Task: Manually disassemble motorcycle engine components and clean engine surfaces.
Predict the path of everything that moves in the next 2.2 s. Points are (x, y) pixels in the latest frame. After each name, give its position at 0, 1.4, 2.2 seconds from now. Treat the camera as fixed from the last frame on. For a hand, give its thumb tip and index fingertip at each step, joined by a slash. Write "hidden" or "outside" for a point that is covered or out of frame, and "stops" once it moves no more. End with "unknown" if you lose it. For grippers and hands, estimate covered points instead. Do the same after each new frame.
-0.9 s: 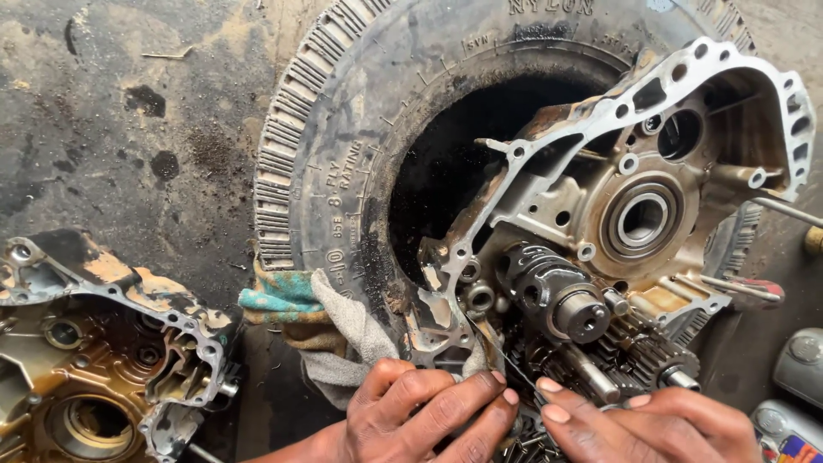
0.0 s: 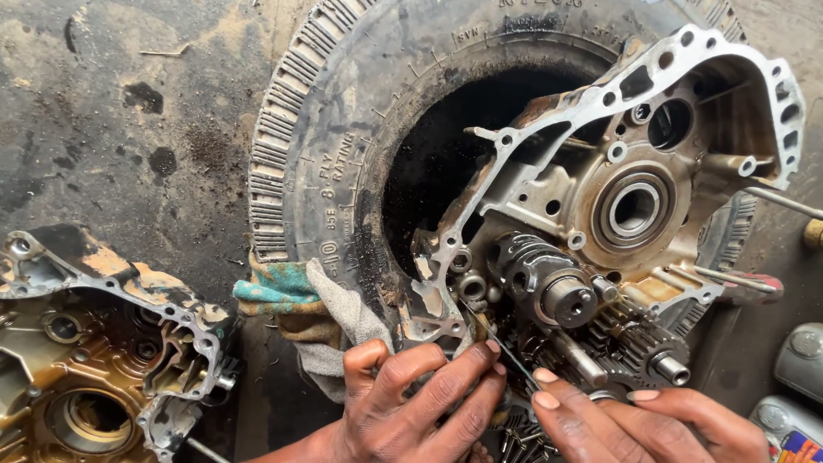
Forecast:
thin metal scraper blade: (512, 358) (529, 368) (509, 363)
left hand: (487, 406)/(493, 369) (485, 403)/(496, 367) (480, 420)/(493, 388)
right hand: (563, 431)/(557, 393) (645, 449)/(588, 414) (570, 441)/(548, 384)

